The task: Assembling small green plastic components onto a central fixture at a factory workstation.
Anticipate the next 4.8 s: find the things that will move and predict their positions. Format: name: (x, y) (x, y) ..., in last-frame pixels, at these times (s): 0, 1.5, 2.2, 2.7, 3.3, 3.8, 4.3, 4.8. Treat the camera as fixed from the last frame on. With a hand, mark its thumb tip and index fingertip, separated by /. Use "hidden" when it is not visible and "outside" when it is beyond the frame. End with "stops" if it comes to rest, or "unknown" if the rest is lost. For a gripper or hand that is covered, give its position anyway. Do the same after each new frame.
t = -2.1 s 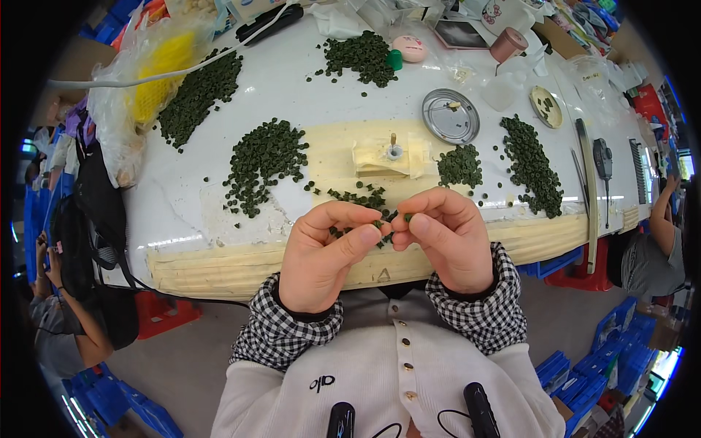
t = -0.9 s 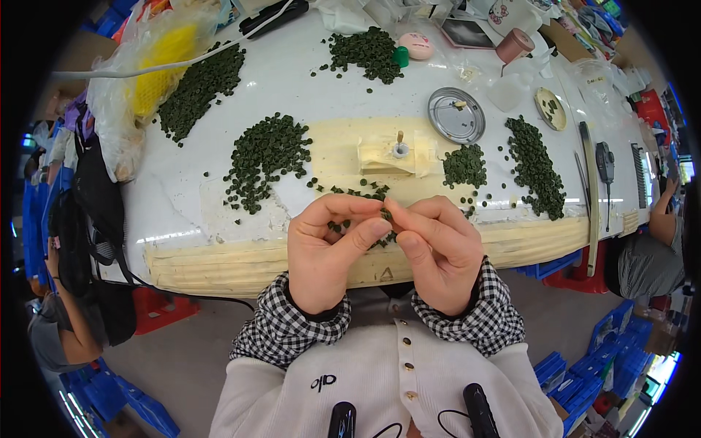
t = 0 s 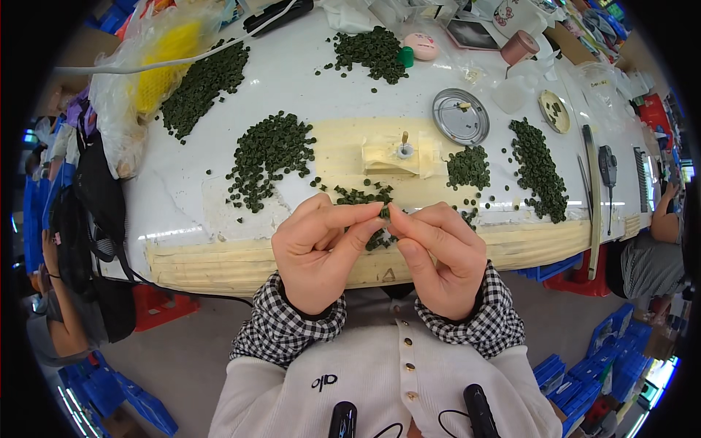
thin needle applicator with tan handle: (404, 140) (404, 140) (430, 133) (406, 185) (401, 187) (407, 138) (399, 144) (399, 144)
small green plastic piece: (384, 212) (382, 209) (376, 204) (381, 203) (382, 203) (376, 203) stops
left hand: (373, 226)/(372, 204) (371, 219)/(370, 199) (366, 215)/(363, 193) (369, 217)/(365, 196) (369, 216)/(365, 197) (367, 214)/(363, 193) stops
right hand: (395, 243)/(393, 208) (416, 220)/(413, 187) (445, 143)/(451, 129) (402, 187)/(408, 173) (401, 186)/(405, 176) (420, 142)/(427, 135) (422, 189)/(416, 163) (397, 232)/(382, 196)

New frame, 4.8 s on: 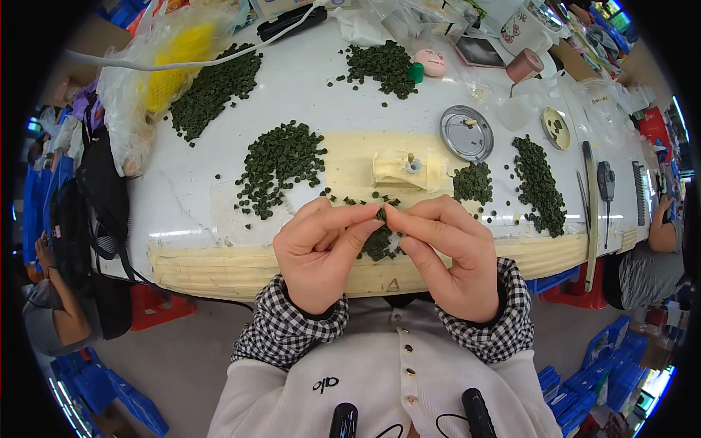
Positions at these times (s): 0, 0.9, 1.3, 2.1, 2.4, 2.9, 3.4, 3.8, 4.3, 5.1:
small green plastic piece: hidden hidden hidden hidden hidden (416, 212) (421, 229) (424, 232) (421, 231) (403, 220)
small green plastic cap: hidden hidden hidden hidden hidden (446, 224) (437, 228) (429, 233) (424, 232) hidden
left hand: (371, 225)/(371, 205) (345, 220)/(349, 204) (299, 210)/(307, 179) (301, 191)/(329, 181) (332, 183)/(354, 179) (402, 214)/(418, 199) (409, 234)/(419, 222) (408, 239)/(414, 228) (409, 240)/(411, 229) (390, 232)/(390, 212)
right hand: (405, 244)/(393, 209) (462, 232)/(467, 222) (448, 235)/(454, 226) (439, 234)/(445, 225) (439, 237)/(445, 229) (450, 227)/(442, 218) (441, 232)/(436, 220) (430, 239)/(429, 224) (425, 240)/(427, 223) (413, 246)/(410, 213)

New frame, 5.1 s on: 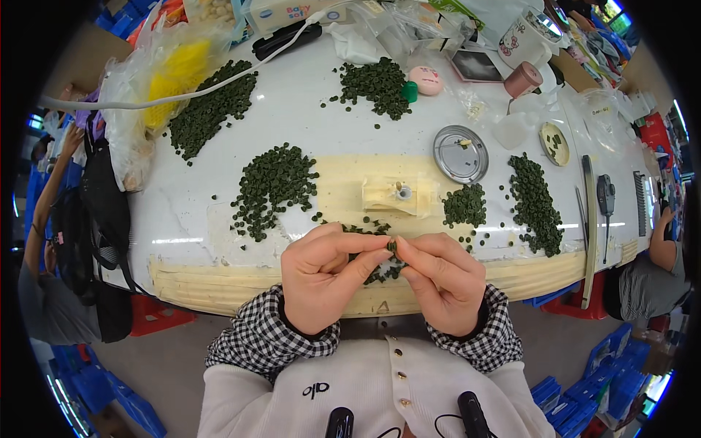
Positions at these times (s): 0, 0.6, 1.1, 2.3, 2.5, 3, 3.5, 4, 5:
thin needle applicator with tan handle: (399, 186) (399, 186) (399, 186) (412, 227) (411, 228) (418, 182) (399, 186) stops
small green plastic piece: (392, 246) (390, 247) (388, 244) (386, 242) (385, 243) (383, 241) (378, 238) (386, 248) (388, 251)
left hand: (380, 257)/(380, 238) (378, 255)/(382, 238) (374, 253)/(376, 236) (370, 254)/(371, 236) (370, 254)/(372, 236) (369, 254)/(370, 232) (365, 250)/(367, 229) (370, 256)/(375, 236) (370, 257)/(380, 236)
right hand: (402, 271)/(398, 241) (401, 273)/(395, 244) (401, 271)/(400, 238) (407, 229)/(409, 216) (404, 231)/(407, 218) (419, 186)/(426, 177) (411, 242)/(410, 222) (399, 255)/(400, 240) (401, 259)/(401, 244)

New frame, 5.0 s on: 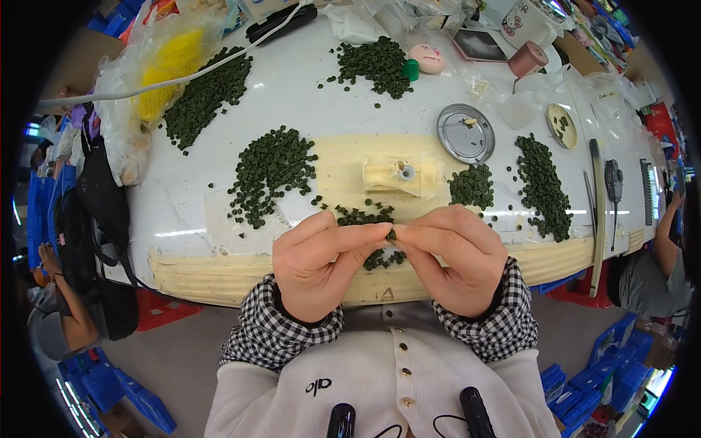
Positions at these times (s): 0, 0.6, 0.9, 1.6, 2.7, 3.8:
small green plastic piece: (391, 235) (390, 233) (460, 209) hidden hidden hidden
left hand: (372, 242)/(382, 219) (373, 242)/(377, 220) (355, 239)/(358, 226) (291, 212)/(304, 192) (273, 207)/(299, 204) (289, 218)/(307, 213)
right hand: (404, 244)/(404, 228) (402, 241)/(404, 225) (463, 221)/(469, 208) (447, 238)/(455, 236) (369, 272)/(371, 260) (389, 256)/(387, 247)

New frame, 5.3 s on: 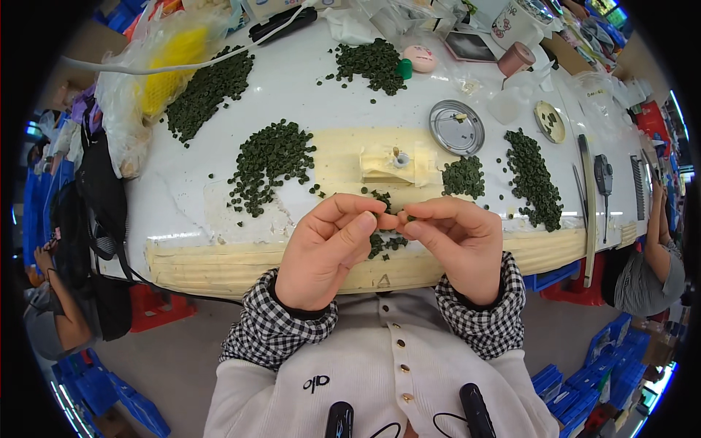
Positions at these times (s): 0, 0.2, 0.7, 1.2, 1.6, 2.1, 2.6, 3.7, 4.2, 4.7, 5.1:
small green plastic piece: (376, 216) (383, 218) (387, 224) (392, 222) (394, 220) (386, 217) (382, 217) (383, 218) (382, 222) (379, 220) (374, 214)
small green plastic cap: (411, 218) (409, 221) (400, 221) (396, 221) (396, 220) hidden hidden hidden hidden hidden hidden
left hand: (363, 220)/(379, 201) (369, 220)/(383, 205) (379, 234)/(382, 212) (387, 235)/(384, 216) (383, 234)/(383, 216) (377, 226)/(375, 208) (373, 228)/(374, 210) (369, 231)/(370, 214) (368, 235)/(369, 221) (367, 232)/(367, 217) (361, 227)/(359, 212)
right hand: (412, 231)/(406, 207) (414, 233)/(408, 211) (403, 230)/(402, 213) (402, 228)/(401, 210) (403, 229)/(402, 211) (400, 234)/(395, 211) (395, 241)/(387, 217) (398, 242)/(390, 216) (396, 244)/(384, 223) (401, 239)/(389, 217) (425, 180)/(426, 160)

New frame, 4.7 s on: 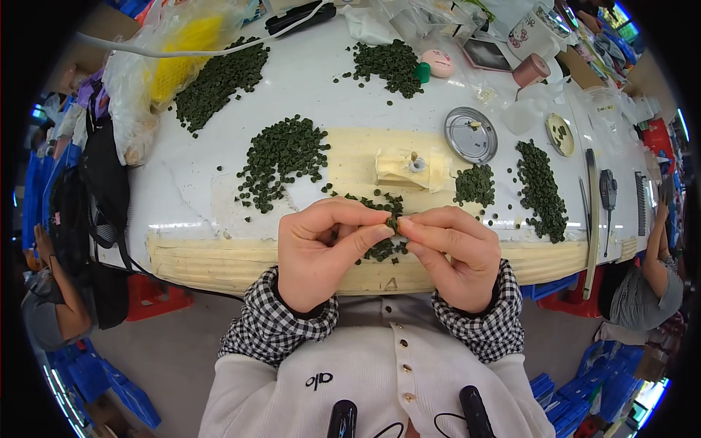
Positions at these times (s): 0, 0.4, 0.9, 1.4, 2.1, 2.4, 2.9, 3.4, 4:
thin needle applicator with tan handle: (414, 158) (414, 158) (446, 160) (418, 197) (430, 153) (427, 153) stops
small green plastic piece: (392, 223) (387, 217) (377, 212) (380, 215) (380, 215) (378, 213) (375, 212) (382, 217) hidden
left hand: (378, 234)/(379, 220) (372, 229)/(372, 214) (371, 224)/(371, 206) (373, 227)/(373, 209) (373, 225)/(372, 207) (371, 223)/(370, 205) (366, 223)/(368, 205) (369, 228)/(374, 212) (364, 227)/(365, 212)
right hand: (412, 244)/(403, 221) (440, 186)/(444, 167) (445, 170)/(455, 155) (418, 201)/(412, 190) (434, 153)/(445, 149) (426, 160)/(433, 150) (404, 244)/(391, 208) (405, 245)/(392, 212) (454, 222)/(453, 204)

